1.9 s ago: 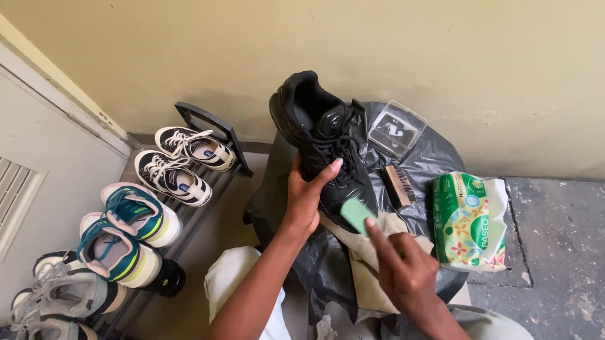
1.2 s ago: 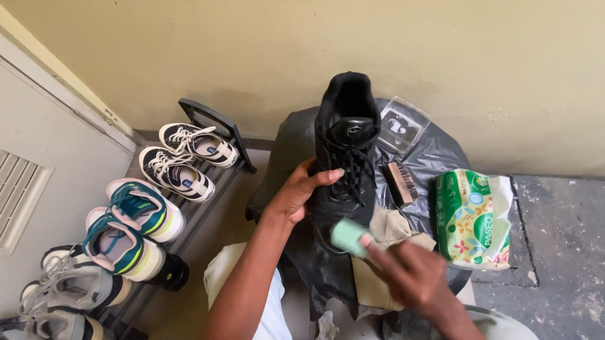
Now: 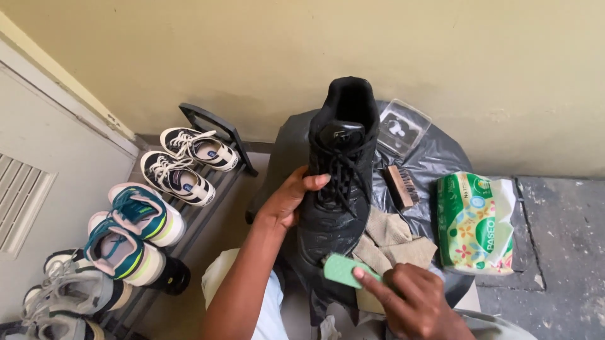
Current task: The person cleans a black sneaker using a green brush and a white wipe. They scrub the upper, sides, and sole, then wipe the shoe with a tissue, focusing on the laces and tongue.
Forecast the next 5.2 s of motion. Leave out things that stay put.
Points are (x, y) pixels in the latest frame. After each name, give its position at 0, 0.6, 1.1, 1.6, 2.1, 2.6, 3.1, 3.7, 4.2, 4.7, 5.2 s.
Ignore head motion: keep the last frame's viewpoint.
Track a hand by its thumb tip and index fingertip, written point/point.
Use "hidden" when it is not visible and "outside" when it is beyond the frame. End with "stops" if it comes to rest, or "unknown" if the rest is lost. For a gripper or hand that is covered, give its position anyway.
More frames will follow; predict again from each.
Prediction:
black sneaker: (340, 170) (348, 175) (352, 178) (355, 181) (352, 172) (338, 152) (320, 155) (369, 169) (401, 175) (393, 194) (329, 135)
green brush: (352, 273) (351, 273) (370, 242) (381, 233) (355, 271) (412, 207) (464, 192) (466, 179) (493, 177) (480, 160) (418, 128)
left hand: (325, 179)/(340, 171) (334, 186)/(341, 172) (341, 191)/(351, 175) (343, 194)/(353, 176) (345, 187)/(350, 168) (329, 176)/(324, 143) (330, 189)/(319, 159) (360, 199)/(353, 161) (349, 202)/(325, 137) (345, 224)/(329, 147) (315, 162)/(274, 156)
right hand: (384, 286)/(360, 270) (390, 294)/(360, 270) (406, 263)/(387, 249) (406, 252)/(395, 238) (388, 293)/(365, 267) (419, 227)/(414, 236) (460, 206)/(447, 197) (457, 225)/(434, 210) (502, 209)/(467, 204) (472, 177)/(449, 191) (421, 137)/(428, 132)

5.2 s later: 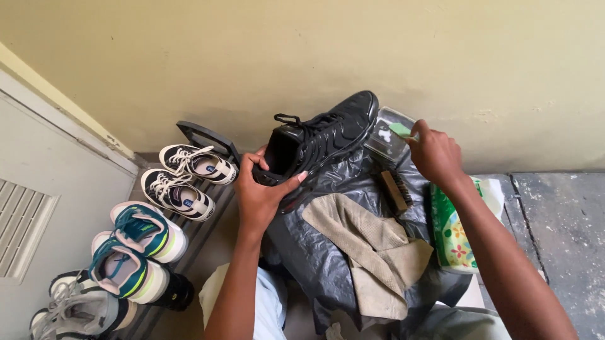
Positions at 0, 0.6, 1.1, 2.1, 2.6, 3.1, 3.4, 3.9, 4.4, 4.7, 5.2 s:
black sneaker: (317, 146) (318, 141) (344, 169) (353, 187) (352, 188) (353, 190) (352, 189) (352, 187) (360, 190) stops
green brush: (405, 133) (415, 129) (458, 171) (403, 206) (403, 206) (414, 204) (409, 207) (432, 199) (412, 203) (417, 206) (418, 213)
left hand: (305, 172)/(266, 169) (301, 175)/(260, 171) (312, 204)/(274, 191) (320, 217)/(285, 203) (322, 217)/(286, 202) (323, 218)/(285, 200) (318, 215)/(282, 195) (318, 214)/(278, 195) (328, 217)/(289, 198) stops
right hand: (408, 142)/(415, 136) (417, 142)/(424, 133) (463, 190)/(472, 175) (415, 229)/(409, 225) (412, 226)/(410, 232) (428, 223)/(426, 232) (419, 231)/(432, 247) (441, 219)/(438, 217) (421, 224)/(416, 225) (426, 226)/(422, 227) (436, 234)/(427, 223)

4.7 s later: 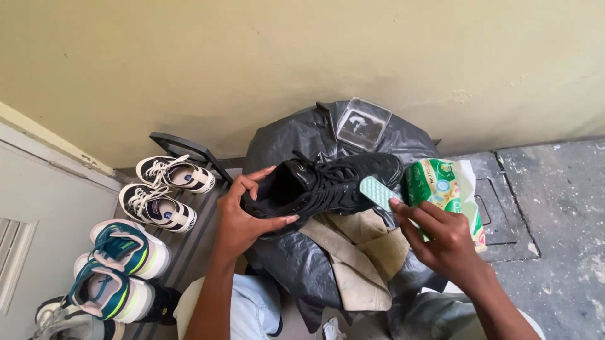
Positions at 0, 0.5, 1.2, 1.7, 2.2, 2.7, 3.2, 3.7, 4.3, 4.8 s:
black sneaker: (324, 187) (321, 188) (321, 193) (330, 203) (329, 202) (327, 202) (326, 199) (321, 193) stops
green brush: (384, 196) (387, 203) (398, 190) (400, 198) (397, 211) (393, 216) (404, 208) (388, 203) (411, 177) (393, 188)
right hand: (394, 215)/(391, 217) (406, 222)/(397, 212) (415, 209)/(411, 206) (416, 215)/(417, 215) (419, 223)/(417, 229) (411, 229)/(415, 234) (422, 219)/(418, 211) (398, 216)/(398, 213) (421, 191)/(419, 195) (397, 201)/(400, 198)

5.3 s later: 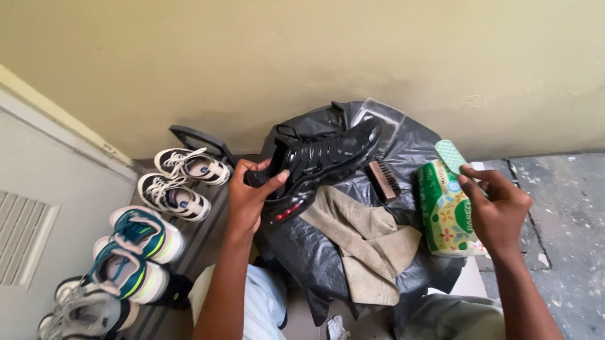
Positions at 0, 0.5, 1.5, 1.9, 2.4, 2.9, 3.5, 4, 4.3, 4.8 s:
black sneaker: (316, 162) (289, 149) (304, 126) (309, 125) (346, 142) (374, 157) (362, 176) (356, 171) (357, 176) (357, 177)
green brush: (456, 162) (447, 163) (441, 162) (436, 163) (434, 203) (408, 206) (379, 211) (402, 188) (407, 186) (400, 191)
left hand: (283, 175)/(258, 176) (249, 158)/(240, 175) (239, 163)/(266, 145) (242, 164)/(279, 144) (288, 173)/(323, 166) (322, 198)/(323, 169) (332, 222)/(329, 178) (334, 212)/(330, 180) stops
right hand: (462, 176)/(466, 172) (453, 176)/(456, 171) (444, 175)/(451, 167) (442, 178)/(447, 170) (415, 207)/(396, 186) (386, 224)/(381, 194) (379, 225)/(368, 214) (408, 207)/(419, 199) (417, 204)/(423, 202) (404, 212)/(415, 201)

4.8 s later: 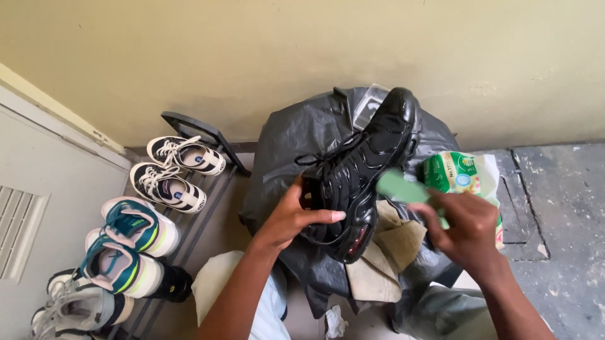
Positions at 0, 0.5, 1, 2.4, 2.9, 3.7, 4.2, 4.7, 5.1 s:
black sneaker: (361, 173) (361, 172) (304, 140) (297, 133) (304, 140) (349, 216) (349, 215) (351, 213) (353, 211)
green brush: (408, 191) (409, 188) (424, 181) (412, 189) stops
crumpled white tissue: (335, 322) (335, 322) (335, 322) hidden hidden (428, 183) (406, 192) (396, 217) (401, 206)
left hand: (339, 216)/(333, 176) (340, 213)/(334, 174) (315, 180)/(282, 149) (314, 182)/(267, 152) (318, 189)/(269, 156) (309, 261)/(317, 200) (316, 258)/(316, 194) (317, 257)/(319, 202) (317, 255)/(320, 196)
right hand: (411, 211)/(423, 199) (419, 206)/(422, 196) (431, 195)/(444, 200) unknown

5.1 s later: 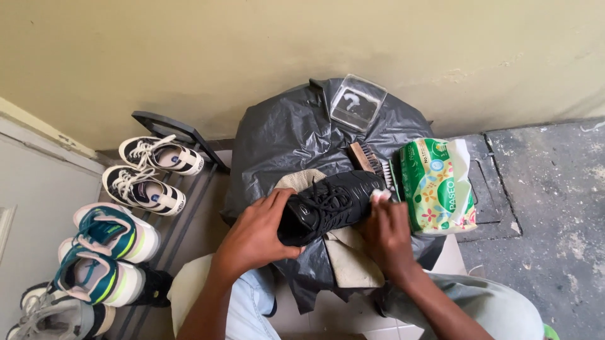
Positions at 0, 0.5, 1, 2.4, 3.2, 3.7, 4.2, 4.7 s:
black sneaker: (330, 205) (328, 207) (328, 209) (326, 212) (302, 190) (300, 185) stops
crumpled white tissue: (381, 196) (380, 178) (351, 162) (389, 201) (401, 206) (380, 198) (322, 197) (313, 202)
left hand: (297, 251)/(297, 191) (296, 252)/(296, 192) (297, 253)/(294, 192) (295, 251)/(289, 196) (277, 196)/(268, 174) (276, 185)/(271, 172) stops
right hand: (372, 210)/(370, 204) (388, 186)/(379, 180) (351, 170)/(339, 175) (393, 206)/(385, 198) (395, 209)/(395, 195) (373, 208)/(378, 184) (325, 204)/(323, 198) (322, 209)/(314, 205)

